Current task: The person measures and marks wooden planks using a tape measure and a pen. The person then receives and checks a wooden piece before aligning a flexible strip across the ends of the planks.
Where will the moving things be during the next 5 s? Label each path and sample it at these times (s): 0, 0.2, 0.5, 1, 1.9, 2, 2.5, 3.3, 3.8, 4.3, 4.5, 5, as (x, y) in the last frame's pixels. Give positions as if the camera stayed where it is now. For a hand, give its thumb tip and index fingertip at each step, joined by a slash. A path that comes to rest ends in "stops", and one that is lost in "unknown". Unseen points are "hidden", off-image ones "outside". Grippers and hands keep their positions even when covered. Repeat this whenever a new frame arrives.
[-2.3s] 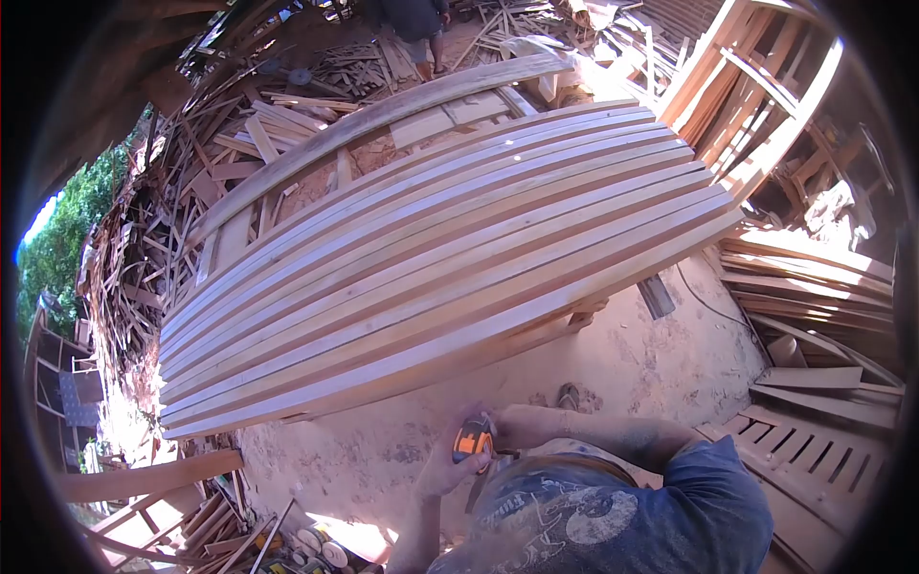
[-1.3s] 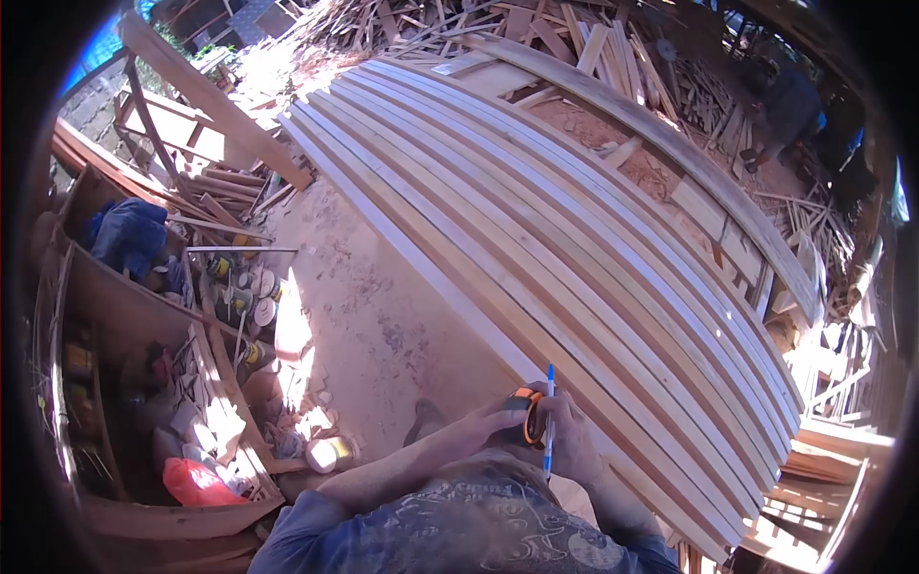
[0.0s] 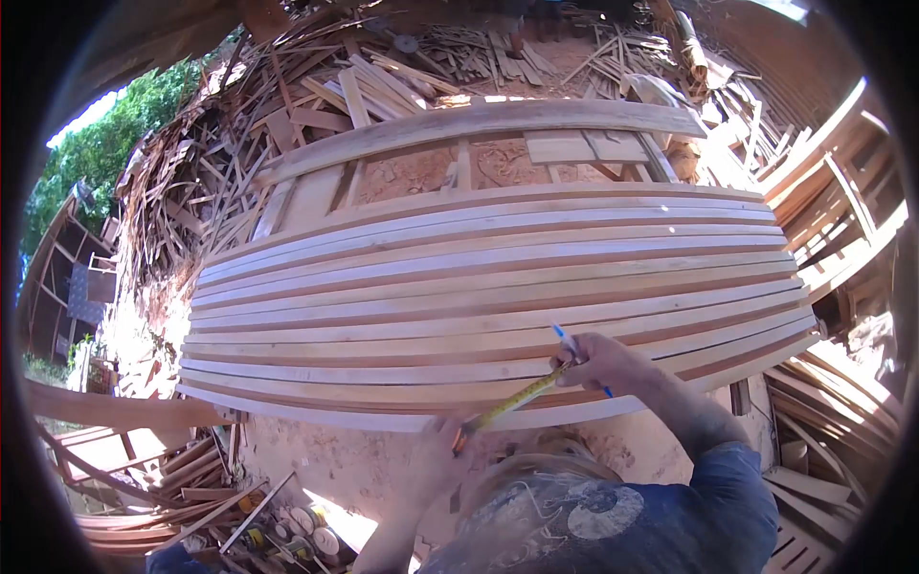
black and orange tape measure: (457, 438) (438, 391) (519, 277) (574, 202) (385, 284) (332, 322) (216, 393) (168, 346) (143, 349) (162, 296) (173, 280) (186, 274)
blue and white pen: (580, 359) (751, 236) (784, 229) (747, 226) (749, 250) (722, 258) (369, 367) (233, 339) (167, 385) (174, 375) (168, 360) (156, 336)
left hand: (468, 441)/(462, 413) (416, 411)/(411, 405) (443, 327)/(439, 327) (543, 224)/(527, 231) (417, 293)/(390, 296) (362, 329)/(340, 329) (228, 399)/(223, 393) (172, 348)/(171, 347) (147, 344)/(147, 345) (166, 295)/(170, 292) (177, 279)/(181, 277) (189, 272)/(193, 273)
right hand: (568, 377)/(574, 363) (739, 234)/(743, 233) (785, 220)/(783, 222) (749, 206)/(745, 211) (748, 227)/(738, 227) (721, 229)/(709, 228) (357, 347)/(353, 357) (233, 330)/(236, 342) (167, 381)/(171, 389) (174, 369)/(176, 375) (168, 357)/(170, 363) (156, 328)/(161, 331)

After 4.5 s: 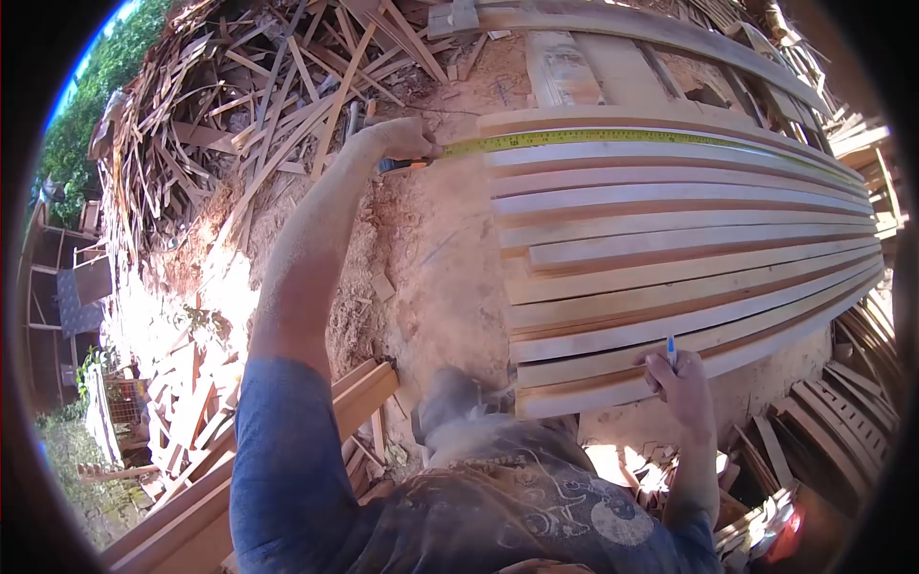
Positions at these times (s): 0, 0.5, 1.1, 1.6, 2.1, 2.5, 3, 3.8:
black and orange tape measure: (404, 161) (411, 149) (414, 162) (413, 160) (412, 160) (412, 160) (404, 153) (413, 273)
blue and white pen: (671, 360) (616, 321) (570, 140) (524, 116) (526, 119) (525, 118) (612, 138) (665, 518)
left hand: (440, 153)/(430, 151) (441, 142)/(432, 146) (446, 152)/(435, 158) (445, 151)/(433, 157) (444, 149)/(432, 157) (444, 150)/(432, 157) (440, 144)/(433, 150) (459, 261)/(449, 258)
right hand: (653, 356)/(640, 368) (638, 295)/(604, 297) (541, 130)/(541, 131) (498, 118)/(518, 119) (503, 121)/(516, 122) (503, 117)/(519, 119) (602, 114)/(586, 134) (677, 502)/(663, 502)

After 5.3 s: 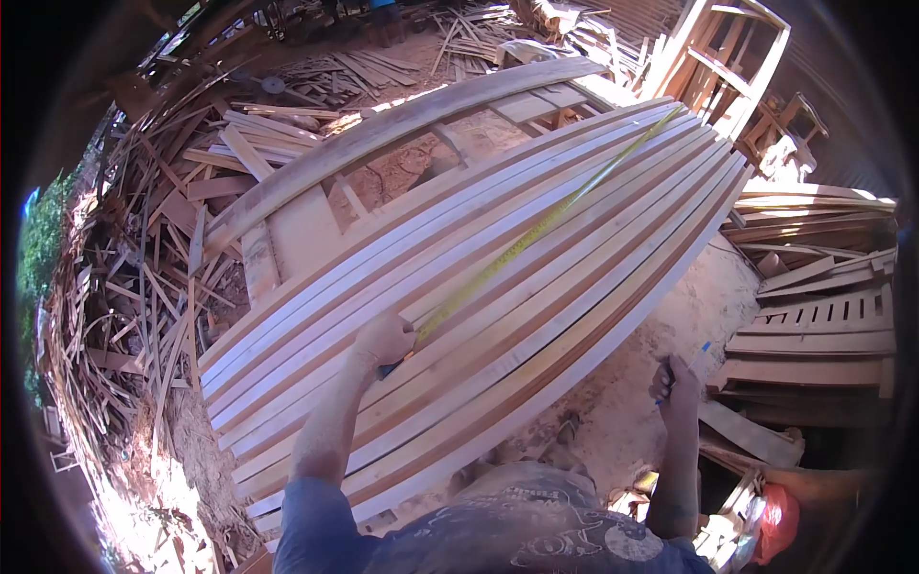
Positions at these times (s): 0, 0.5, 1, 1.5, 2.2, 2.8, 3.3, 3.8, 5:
black and orange tape measure: (391, 360) (507, 384) (595, 368) (609, 310) (602, 401) (611, 321) (554, 416) (385, 360) hidden
blue and white pen: (685, 373) (686, 190) (695, 197) (670, 234) (715, 173) (640, 235) (557, 416) (381, 350) outside
left hand: (415, 338)/(409, 337) (532, 362)/(523, 371) (581, 377)/(561, 383) (621, 293)/(606, 307) (604, 389)/(594, 404) (630, 286)/(599, 286) (494, 399)/(523, 381) (430, 562)/(437, 549) outside
right hand: (676, 353)/(663, 359) (699, 164)/(676, 175) (685, 187)/(680, 191) (665, 224)/(654, 235) (717, 155)/(707, 161) (632, 252)/(631, 256) (572, 431)/(537, 409) (404, 390)/(378, 353) outside

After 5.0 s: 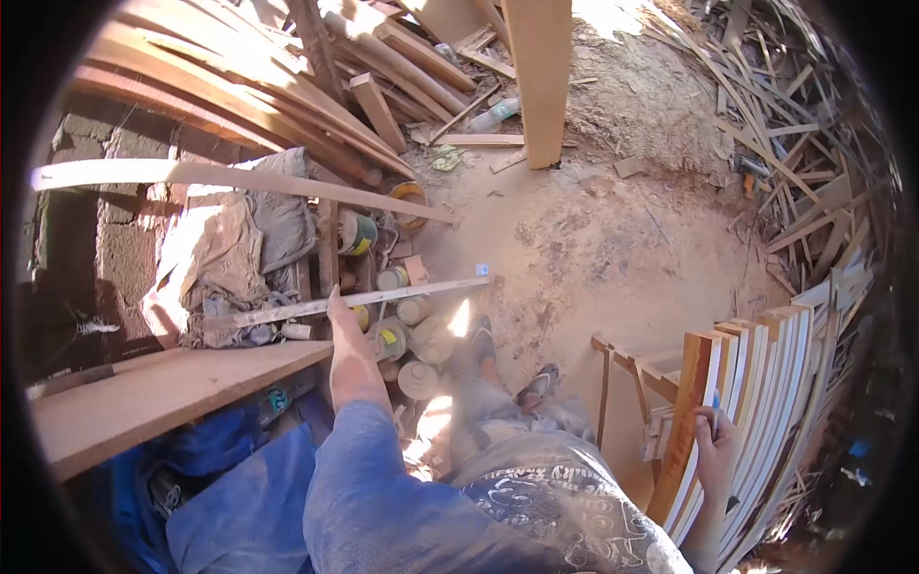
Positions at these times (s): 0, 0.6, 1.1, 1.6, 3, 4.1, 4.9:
blue and white pen: (715, 415) (802, 356) (814, 413) (747, 391) (678, 416) (724, 383) (731, 383)
thin white flexible strip: (355, 300) (693, 219) (744, 333) (763, 371) (719, 364) (735, 337) (735, 336)
left hand: (335, 285)/(340, 288) (707, 262)/(698, 253) (788, 394)/(788, 388) (801, 288)/(811, 305) (824, 329)/(823, 343) (827, 321)/(826, 336) (821, 317)/(819, 327)
right hand: (704, 418)/(700, 416) (799, 359)/(799, 362) (813, 416)/(815, 431) (745, 388)/(746, 401) (680, 406)/(674, 415) (726, 365)/(724, 388) (733, 367)/(729, 385)

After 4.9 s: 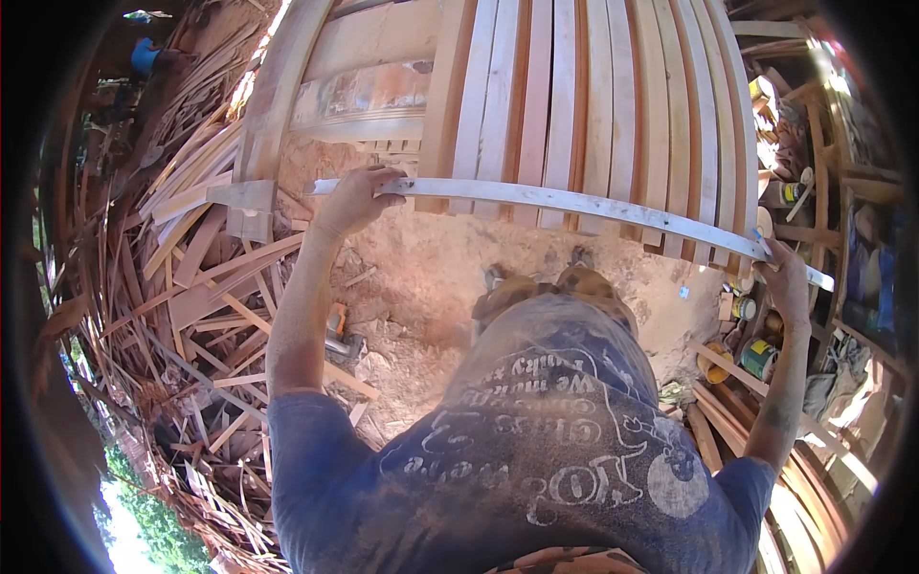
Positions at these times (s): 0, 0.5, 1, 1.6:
thin white flexible strip: (580, 204) (590, 203) (563, 200) (603, 207)

